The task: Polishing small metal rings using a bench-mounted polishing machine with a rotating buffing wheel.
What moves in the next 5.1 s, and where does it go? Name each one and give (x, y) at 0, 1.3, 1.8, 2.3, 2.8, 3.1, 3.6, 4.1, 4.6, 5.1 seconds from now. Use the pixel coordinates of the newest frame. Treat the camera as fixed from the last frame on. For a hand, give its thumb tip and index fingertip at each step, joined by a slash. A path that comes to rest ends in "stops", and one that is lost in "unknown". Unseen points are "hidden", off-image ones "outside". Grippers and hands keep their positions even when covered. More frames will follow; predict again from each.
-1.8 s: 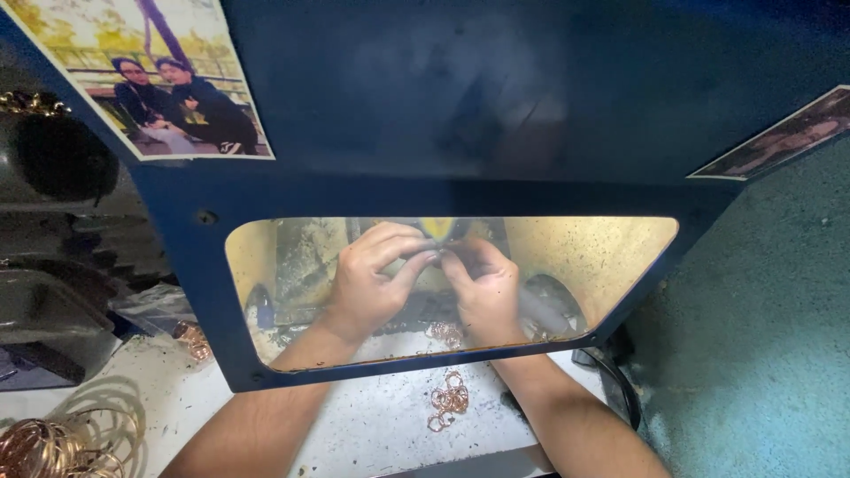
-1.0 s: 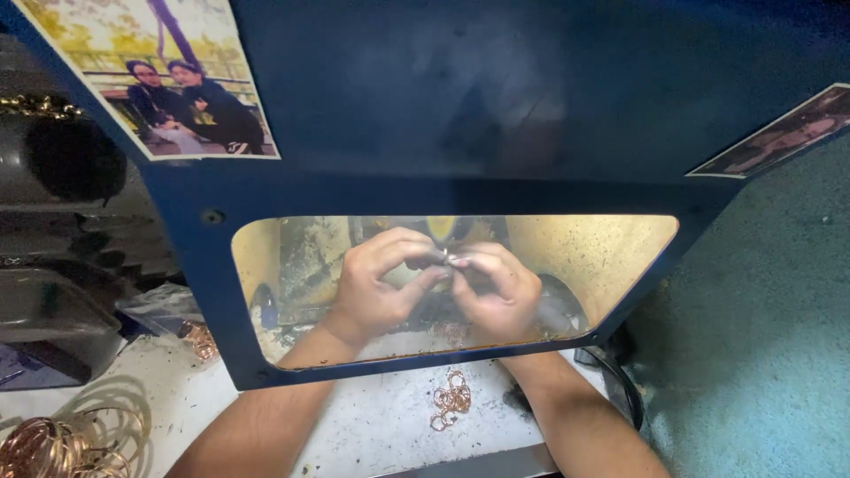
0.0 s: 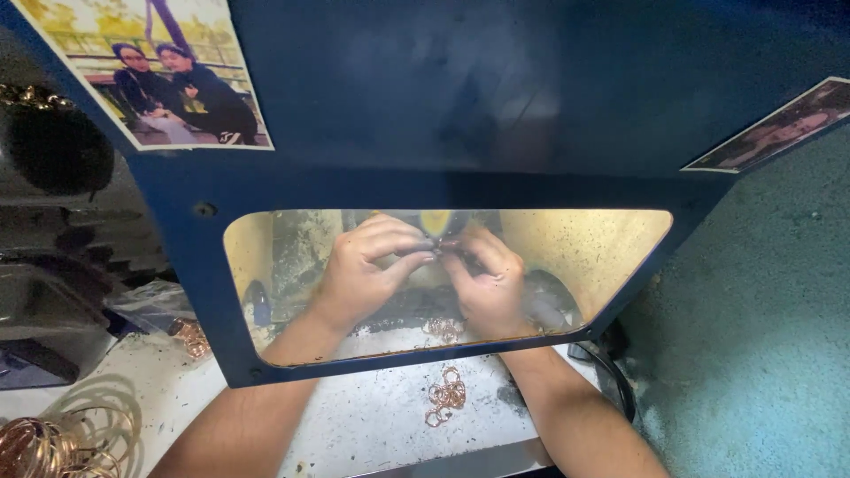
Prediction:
left hand: (432, 251)/(434, 251) (431, 244)/(435, 243) (435, 245)/(439, 248) (438, 245)/(439, 250) (441, 256)/(440, 253) (418, 259)/(425, 243) (428, 254)/(427, 248) (425, 236)/(426, 234) (423, 244)/(423, 235) (418, 236)/(423, 228)
right hand: (436, 245)/(438, 247) (438, 241)/(439, 242) (441, 243)/(442, 240) (443, 244)/(444, 241) (446, 249)/(446, 247) (429, 268)/(431, 268) (434, 260)/(427, 260) (422, 239)/(418, 243) (430, 249)/(432, 245) (419, 241)/(418, 248)

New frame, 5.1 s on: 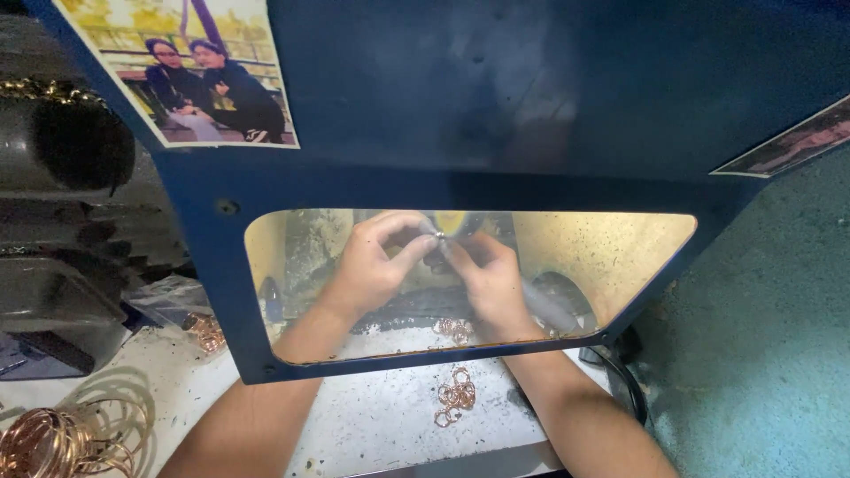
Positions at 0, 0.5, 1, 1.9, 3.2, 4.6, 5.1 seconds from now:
small rose-gold ring: (440, 235) (438, 241) (438, 252) (447, 254) (445, 238) stops
left hand: (432, 236)/(436, 228) (435, 240)/(436, 233) (434, 255)/(433, 234) (412, 227)/(417, 220) (438, 239)/(441, 231) (444, 241)/(448, 241) (443, 243)/(446, 235)
right hand: (432, 240)/(431, 247) (432, 245)/(432, 248) (441, 253)/(442, 249) (444, 253)/(445, 253) (441, 240)/(440, 244) (449, 249)/(448, 249) (452, 251)/(452, 247)

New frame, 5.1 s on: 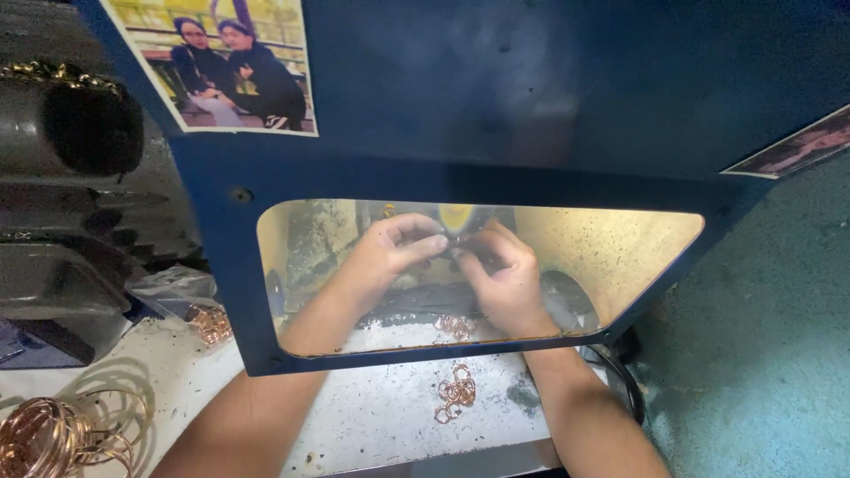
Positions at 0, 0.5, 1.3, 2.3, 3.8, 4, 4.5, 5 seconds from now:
small rose-gold ring: hidden hidden hidden hidden (466, 287) (447, 267) (441, 249) hidden
green polishing compound bar: (445, 251) (445, 251) (445, 251) (445, 251) (445, 251) (441, 249) (434, 245) (427, 242)
left hand: (449, 241)/(451, 233) (450, 234)/(459, 243) (446, 231)/(452, 242) (430, 241)/(429, 234) (454, 291)/(458, 268) (451, 277)/(449, 260) (440, 251)/(439, 243) (405, 205)/(392, 196)
right hand: (457, 248)/(457, 245) (456, 243)/(458, 241) (451, 235)/(450, 240) (459, 299)/(460, 290) (466, 292)/(475, 261) (442, 265)/(453, 243) (437, 246)/(439, 231) (428, 254)/(444, 239)

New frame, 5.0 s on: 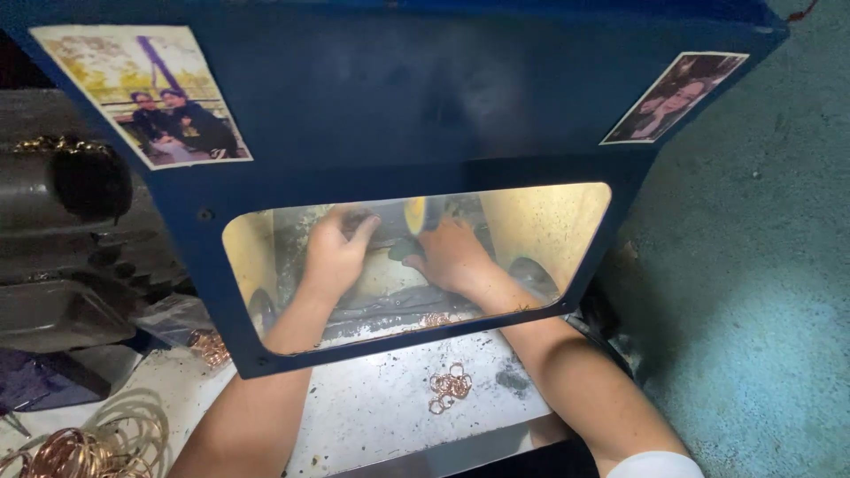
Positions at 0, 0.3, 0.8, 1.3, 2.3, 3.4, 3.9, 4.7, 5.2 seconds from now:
green polishing compound bar: (406, 248) (415, 266) (428, 278) (423, 278) hidden hidden hidden hidden hidden
left hand: (379, 217)/(367, 211) (363, 212)/(359, 209) (361, 229)/(347, 197) (365, 234)/(350, 203) (413, 242)/(412, 231) (404, 226)/(407, 221) (408, 242)/(408, 232) (410, 230)/(412, 224) (406, 229)/(408, 222)
right hand: (407, 259)/(422, 244) (407, 282)/(404, 250) (415, 256)/(402, 248) (413, 248)/(395, 252) (420, 247)/(420, 238) (410, 238)/(407, 245) (419, 249)/(419, 244) (409, 243)/(409, 250) (408, 243)/(411, 246)

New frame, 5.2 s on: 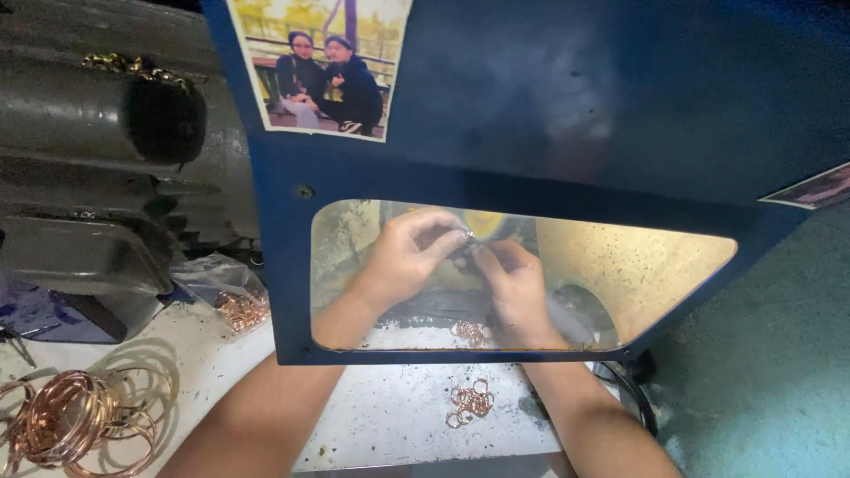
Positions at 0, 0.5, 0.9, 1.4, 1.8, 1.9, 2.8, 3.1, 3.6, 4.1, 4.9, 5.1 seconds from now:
left hand: (466, 232)/(469, 225) (466, 245)/(466, 236) (467, 240)/(468, 238) (461, 233)/(465, 229) (462, 233)/(468, 229) (461, 236)/(469, 232) (462, 255)/(470, 251) (462, 256)/(469, 252) (465, 237)/(475, 232) (462, 240)/(473, 238) (475, 247)/(479, 244) (480, 254)/(485, 252)
right hand: (460, 246)/(460, 249) (464, 252)/(470, 251) (462, 245)/(456, 247) (458, 244)/(456, 248) (456, 249)/(458, 249) (459, 254)/(462, 252) (493, 252)/(490, 251) (488, 251)/(488, 252) (468, 247)/(464, 255) (469, 253)/(474, 248) (470, 246)/(473, 247) (481, 254)/(484, 251)

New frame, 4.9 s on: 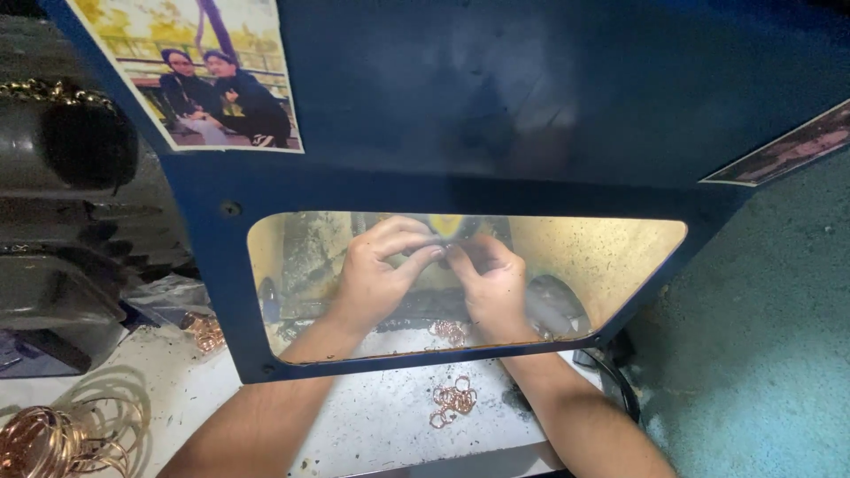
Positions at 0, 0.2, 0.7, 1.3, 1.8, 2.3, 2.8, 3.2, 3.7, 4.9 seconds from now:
small rose-gold ring: (446, 244) (450, 248) (449, 247) (457, 254) (451, 262) (451, 247) (446, 247) (457, 256) (452, 254) (449, 248)
left hand: (442, 246)/(446, 243) (447, 253)/(451, 251) (444, 248)/(447, 249) (453, 258)/(452, 254) (446, 264)/(454, 262) (448, 255)/(448, 251) (445, 251)/(441, 248) (455, 266)/(453, 264) (451, 259)/(449, 255) (445, 252)/(447, 245)
right hand: (440, 245)/(444, 246) (452, 252)/(455, 249) (449, 251)/(454, 246) (455, 257)/(463, 252) (447, 267)/(457, 257) (452, 245)/(451, 249) (448, 243)/(449, 245) (452, 253)/(456, 253) (454, 250)/(454, 249) (451, 245)/(450, 250)

